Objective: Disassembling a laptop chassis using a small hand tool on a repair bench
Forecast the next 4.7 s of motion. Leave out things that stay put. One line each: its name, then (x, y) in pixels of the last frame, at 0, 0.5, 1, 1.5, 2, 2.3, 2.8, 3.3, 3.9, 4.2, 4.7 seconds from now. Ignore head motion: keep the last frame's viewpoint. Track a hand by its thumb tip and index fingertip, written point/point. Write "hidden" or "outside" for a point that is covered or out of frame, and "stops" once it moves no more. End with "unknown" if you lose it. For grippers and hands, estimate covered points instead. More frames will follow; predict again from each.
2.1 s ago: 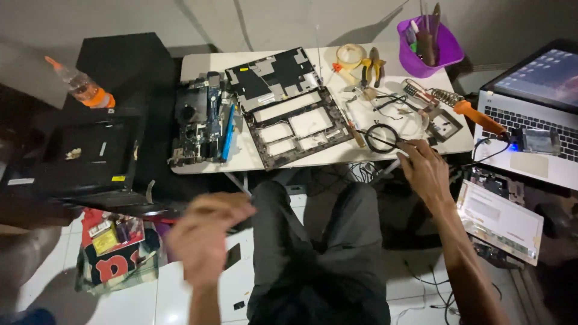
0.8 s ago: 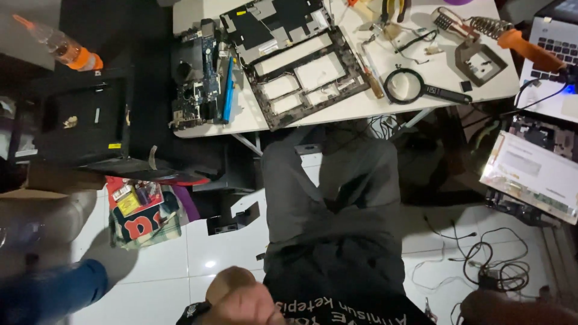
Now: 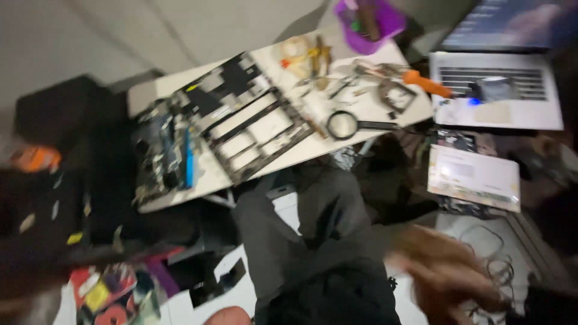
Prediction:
small paintbrush with orange-tipped wooden handle: (297, 73) (297, 73) (297, 73) (297, 73) (297, 73) (297, 73) (297, 73) (287, 42) (295, 15) (310, 102) (316, 99)
left hand: (241, 315)/(237, 317) (280, 209)/(276, 188) (286, 199)/(283, 198) (275, 199)/(287, 207) (257, 199)/(261, 194) (243, 201)/(250, 199) (237, 195)/(252, 200) (247, 193)/(256, 196) (308, 164)/(309, 160) (303, 158)/(306, 159) (293, 165)/(296, 159)
right hand: (462, 260)/(462, 260) (304, 241)/(300, 239) (316, 232)/(311, 228) (320, 230)/(315, 229) (331, 198)/(327, 193) (339, 140)/(335, 135) (291, 63)/(295, 57) (294, 48)/(297, 45) (297, 17)/(293, 15) (308, 113)/(314, 103) (316, 107)/(325, 99)

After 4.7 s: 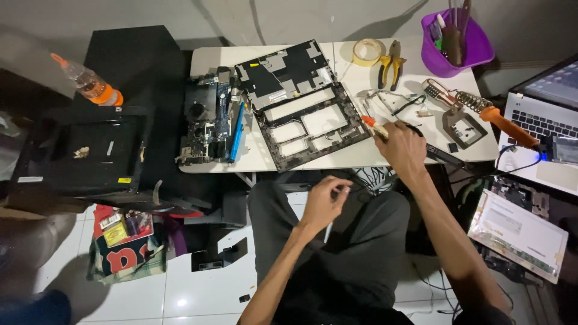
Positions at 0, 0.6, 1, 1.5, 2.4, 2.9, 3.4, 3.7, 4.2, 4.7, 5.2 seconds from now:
small paintbrush with orange-tipped wooden handle: (380, 130) (394, 87) (358, 73) (355, 84) (359, 75) (364, 87) (365, 86) (367, 97) (373, 105) (372, 118) (381, 128)
black laptop chassis with hinged lid: (300, 104) (299, 102) (296, 102) (301, 105) (307, 109) (306, 108) (311, 113) stops
left hand: (347, 190)/(350, 185) (290, 165)/(278, 154) (289, 168)/(278, 164) (287, 170)/(279, 164) (286, 172)/(278, 166) (287, 172)/(277, 165) (291, 174)/(276, 167) (291, 172)/(276, 164) stops
right hand: (377, 137)/(388, 133) (385, 92)/(393, 98) (353, 68)/(362, 79) (346, 86)/(360, 92) (352, 74)/(361, 85) (355, 91)/(366, 97) (358, 87)/(367, 96) (363, 95)/(369, 99) (364, 105)/(371, 114) (363, 119)/(372, 129) (375, 128)/(382, 137)

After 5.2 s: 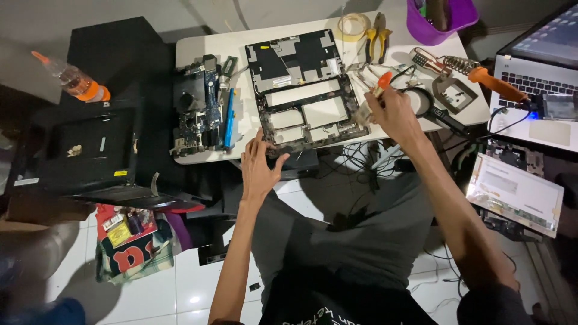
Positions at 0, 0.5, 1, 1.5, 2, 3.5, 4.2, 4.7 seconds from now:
small paintbrush with orange-tipped wooden handle: (372, 98) (365, 111) (370, 107) (375, 116) (363, 110) (369, 106) (366, 100) (354, 84)
left hand: (289, 154)/(274, 145) (288, 155)/(274, 146) (287, 154)/(265, 131) (286, 153)/(270, 137) (286, 155)/(260, 129) stops
right hand: (367, 100)/(374, 109) (360, 112)/(365, 122) (366, 109)/(370, 116) (370, 117)/(374, 121) (358, 110)/(361, 120) (365, 106)/(374, 115) (361, 99)/(370, 111) (349, 86)/(357, 94)

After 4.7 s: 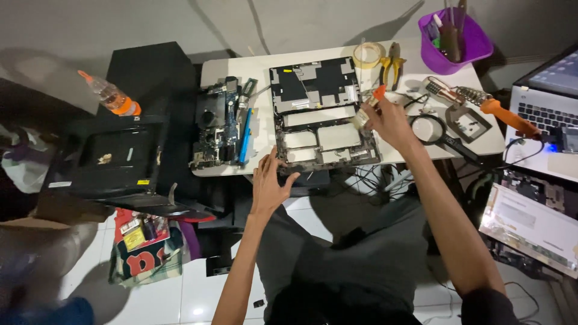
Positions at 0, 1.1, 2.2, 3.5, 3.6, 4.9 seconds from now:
small paintbrush with orange-tipped wooden handle: (368, 107) (363, 91) (370, 108) (367, 138) (371, 137) (384, 140)
left hand: (299, 173)/(276, 145) (296, 173)/(278, 150) (298, 173)/(283, 157) (297, 172)/(274, 145) stops
right hand: (364, 108)/(371, 116) (357, 94)/(370, 100) (363, 109)/(373, 121) (357, 139)/(367, 152) (361, 139)/(368, 151) (379, 137)/(388, 144)

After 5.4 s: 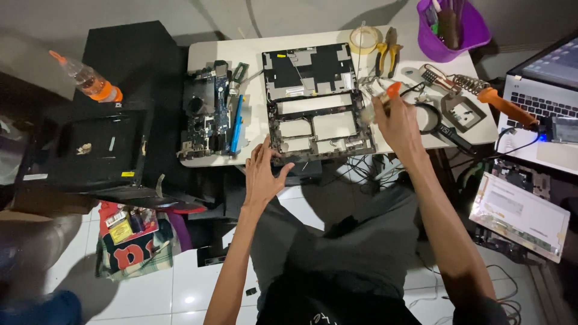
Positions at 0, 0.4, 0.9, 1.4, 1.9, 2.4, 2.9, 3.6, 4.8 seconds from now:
small paintbrush with orange-tipped wooden handle: (379, 102) (372, 93) (374, 92) (375, 93) (380, 94) (387, 126) (375, 135) (350, 147) (329, 152)
left hand: (293, 164)/(269, 136) (292, 163)/(269, 135) (292, 163)/(268, 135) (294, 162)/(279, 146) (294, 164)/(271, 136) (294, 163)/(272, 136) (292, 164)/(274, 140) (292, 163)/(275, 141) (290, 163)/(267, 133)
right hand: (373, 102)/(381, 107) (365, 95)/(372, 102) (368, 92)/(379, 104) (367, 95)/(372, 105) (369, 94)/(379, 108) (380, 125)/(390, 137) (365, 135)/(374, 143) (350, 150)/(358, 145) (332, 156)/(335, 156)

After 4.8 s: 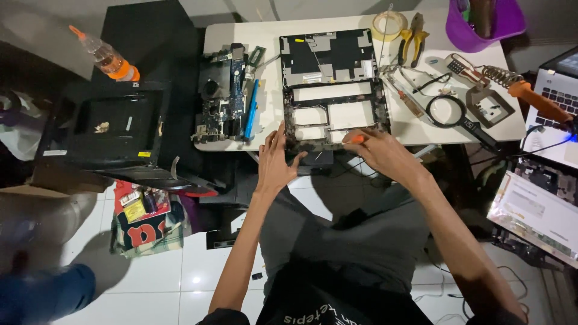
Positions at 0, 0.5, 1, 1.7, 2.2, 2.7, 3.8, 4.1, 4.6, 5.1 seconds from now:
small paintbrush with orange-tipped wooden handle: (349, 143) (365, 146) (384, 141) (349, 145) (329, 146) (380, 151) (406, 127) (409, 119) (393, 92) (390, 77)
right hand: (352, 147)/(354, 148) (367, 150)/(368, 153) (388, 146)/(394, 154) (349, 148)/(352, 154) (335, 152)/(333, 149) (387, 154)/(383, 153) (397, 128)/(402, 138) (401, 113)/(404, 128) (387, 93)/(396, 106) (391, 76)/(394, 82)

